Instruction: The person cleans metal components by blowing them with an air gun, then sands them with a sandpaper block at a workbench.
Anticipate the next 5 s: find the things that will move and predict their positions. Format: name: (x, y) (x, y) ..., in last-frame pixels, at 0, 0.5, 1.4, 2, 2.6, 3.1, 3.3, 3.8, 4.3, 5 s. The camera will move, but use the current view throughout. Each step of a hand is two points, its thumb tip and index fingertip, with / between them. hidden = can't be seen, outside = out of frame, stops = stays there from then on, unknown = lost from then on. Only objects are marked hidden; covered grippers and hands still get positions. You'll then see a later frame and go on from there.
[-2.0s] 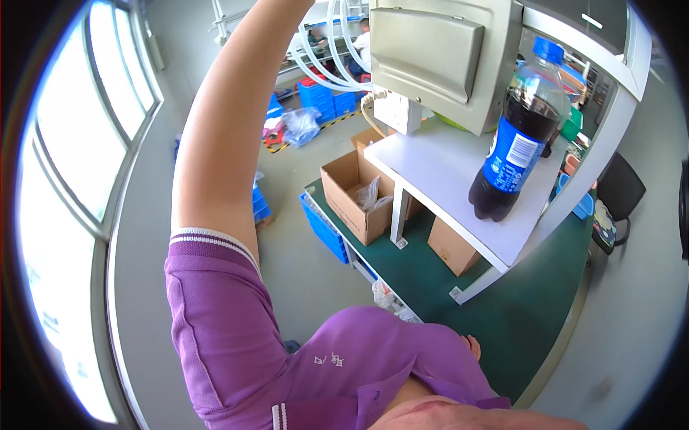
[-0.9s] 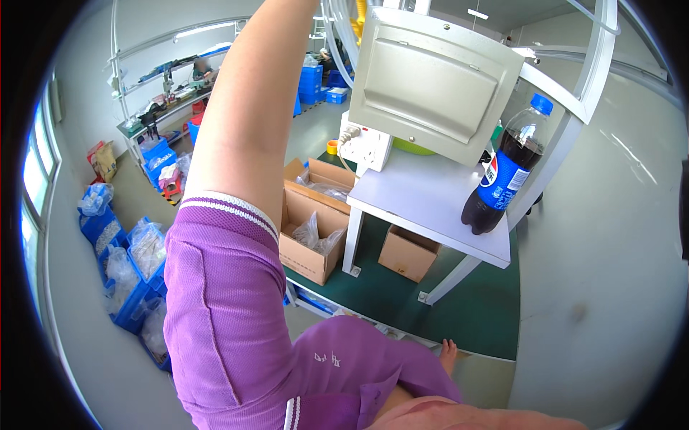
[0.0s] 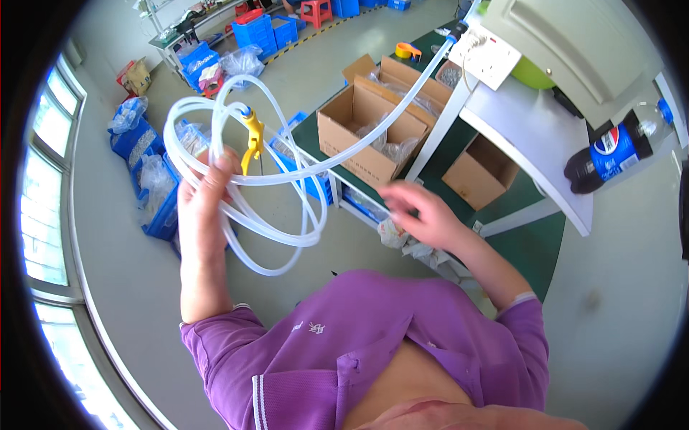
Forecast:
yellow air gun with hose: (253, 138) (367, 272) (422, 317) (503, 343) (532, 364) (609, 343) (609, 329) (627, 308) (605, 282) (607, 227)
left hand: (221, 157)/(236, 165) (418, 233)/(408, 223) (422, 322)/(414, 315) (520, 336)/(511, 336) (526, 344)/(521, 342) (526, 318)/(526, 309) (525, 321)/(524, 314) (522, 325)/(520, 311) (471, 336)/(471, 338) (579, 302)/(576, 302)
right hand: (395, 217)/(383, 194) (367, 226)/(362, 223) (500, 306)/(493, 308) (498, 349)/(503, 344) (531, 369)/(533, 368) (612, 348)/(614, 342) (614, 331)/(614, 326) (629, 306)/(629, 307) (606, 283)/(606, 280) (608, 227)/(609, 224)

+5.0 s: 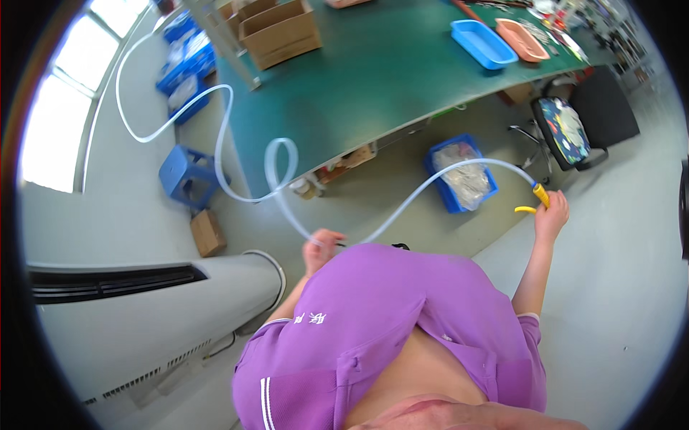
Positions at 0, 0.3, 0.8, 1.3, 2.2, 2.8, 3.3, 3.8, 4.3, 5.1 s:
yellow air gun with hose: (541, 199) (564, 201) (550, 206) (569, 153) (533, 95) (548, 103) (555, 135) (561, 133) (555, 92) (530, 58)
small steel sleeve: hidden hidden hidden hidden hidden (548, 153) (558, 178) (563, 172) (564, 163) (561, 118)
left hand: (331, 236)/(340, 242) (449, 228)/(437, 222) (410, 163)/(391, 163) (466, 182)/(458, 192) (545, 119)/(540, 120) (548, 150)/(544, 149) (557, 176)/(558, 183) (562, 173)/(565, 176) (565, 163)/(563, 167) (562, 118)/(560, 117)
right hand: (545, 203)/(547, 194) (564, 206)/(567, 198) (551, 208)/(550, 207) (569, 156)/(567, 154) (558, 98)/(556, 84) (548, 112)/(541, 111) (552, 136)/(548, 134) (558, 133)/(553, 130) (559, 98)/(552, 98) (539, 66)/(526, 57)

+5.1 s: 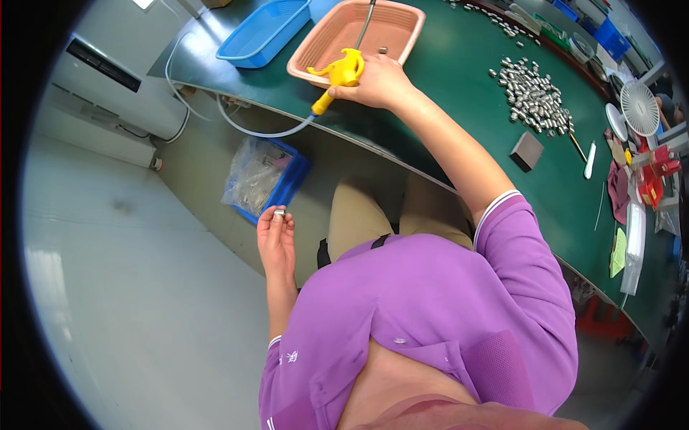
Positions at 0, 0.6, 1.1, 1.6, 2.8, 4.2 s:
yellow air gun with hose: (342, 73) (318, 71) (311, 72) (443, 70) (398, 70) (398, 70)
small steel sleeve: (279, 214) hidden hidden (358, 133) (388, 107) (485, 121)
pink plastic basket: (357, 41) (377, 33) (366, 30) stops
left hand: (276, 216)/(273, 207) (324, 95)/(309, 83) (322, 99)/(316, 96) (365, 138)/(367, 115) (392, 110)/(390, 99) (479, 117)/(488, 113)
right hand: (332, 93)/(357, 74) (332, 77)/(338, 65) (326, 70)/(326, 53) (463, 64)/(457, 68) (579, 188)/(580, 174) (576, 159)/(579, 150)

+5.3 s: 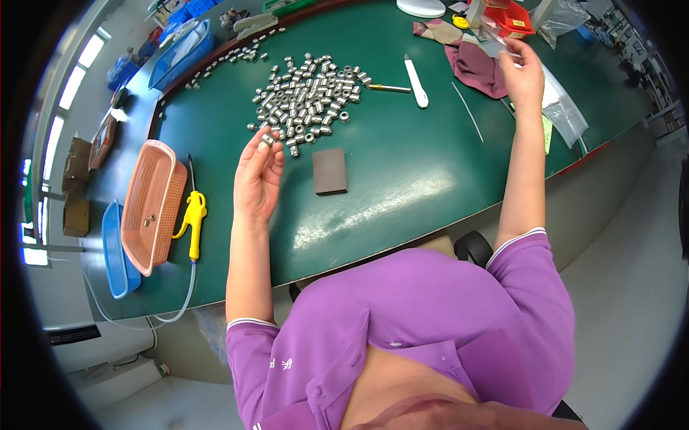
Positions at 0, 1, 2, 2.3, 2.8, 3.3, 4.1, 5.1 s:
small steel sleeve: (268, 140) (277, 147) hidden hidden hidden hidden (261, 150) (281, 152)
maroon and grey cloth: (469, 59) (371, 52) (291, 150) (296, 148) (303, 148) (297, 152) outside (461, 53)
large dark drill bit: (508, 52) hidden (489, 76) (489, 76) (489, 76) (489, 76) (489, 76) (381, 52)
left hand: (261, 147)/(266, 130) (271, 152)/(271, 140) (241, 160)/(248, 141) (246, 155)/(257, 143) (250, 170)/(252, 151) (239, 172)/(239, 146) (256, 158)/(257, 138) (275, 157)/(278, 139)
right hand: (501, 52)/(506, 42) outside (259, 173)/(247, 160) (257, 165)/(256, 154) (259, 161)/(268, 154) (253, 162)/(250, 152) outside (411, 33)/(420, 30)

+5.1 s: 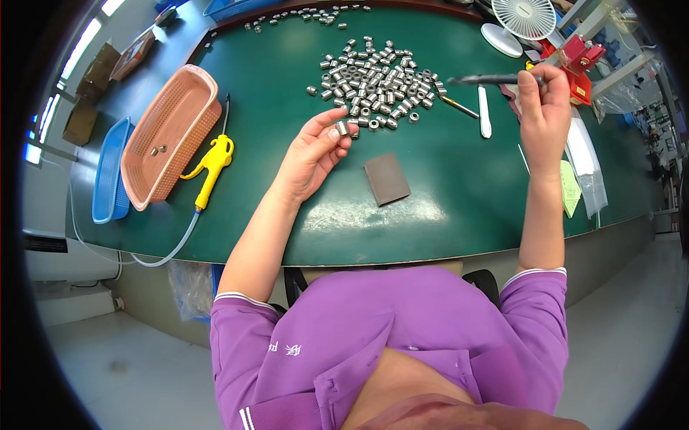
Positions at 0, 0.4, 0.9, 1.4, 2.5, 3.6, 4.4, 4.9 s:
small steel sleeve: (342, 128) (340, 132) (340, 138) (342, 142) (322, 124) (330, 129) (338, 134) (341, 132)
maroon and grey cloth: (515, 95) (515, 95) (515, 95) (515, 95) (515, 95) (515, 95) (532, 101) (577, 84)
large dark drill bit: (495, 80) (414, 129) (405, 134) (409, 134) (530, 105) (536, 101) (499, 103) (499, 103)
left hand: (336, 131)/(343, 114) (334, 133)/(337, 120) (337, 140)/(339, 129) (340, 149)/(341, 133) (315, 127)/(317, 118) (326, 132)/(331, 117) (335, 137)/(337, 122) (334, 133)/(343, 120)
right hand: (521, 74)/(526, 74) (452, 134)/(459, 127) (429, 149)/(434, 136) (427, 143)/(431, 136) (531, 121)/(538, 121) (530, 116)/(536, 117) (532, 119)/(545, 111) (577, 106)/(585, 106)

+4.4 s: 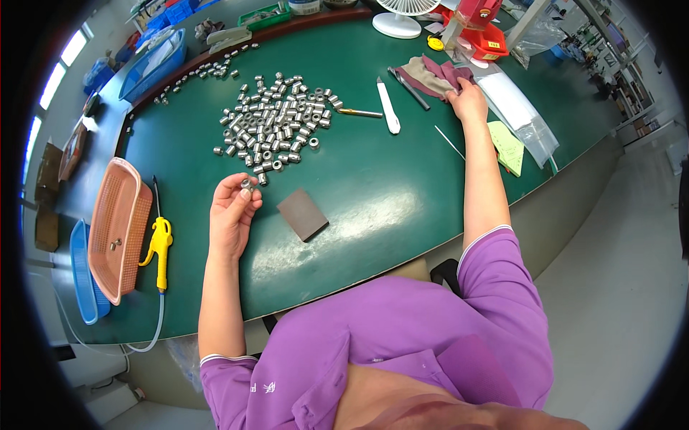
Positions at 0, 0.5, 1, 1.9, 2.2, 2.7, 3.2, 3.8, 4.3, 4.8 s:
small steel sleeve: (248, 186) (249, 183) (247, 184) (243, 186) (240, 183) hidden hidden hidden hidden (265, 186)
maroon and grey cloth: (433, 76) (469, 39) (253, 209) (464, 85) stops
grey sanding block: (303, 215) (303, 215) (303, 215) (303, 215) (305, 218) (277, 213) (271, 214) (272, 205) (268, 208) (298, 149)
left hand: (246, 190)/(244, 175) (243, 187)/(247, 171) (286, 206)/(278, 178) (239, 193)/(242, 174) (234, 189)/(235, 171) (266, 200)/(262, 187) (258, 203)/(254, 189) (258, 201)/(256, 187) (262, 201)/(257, 185) (263, 192)/(263, 175)
right hand: (449, 92)/(461, 79) (484, 62)/(494, 58) (282, 205)/(277, 188) (374, 97)/(376, 71) (320, 235)/(292, 210) (291, 245)/(268, 199) (282, 243)/(268, 191) (280, 241)/(269, 186) (281, 242)/(267, 188) (300, 174)/(306, 128)

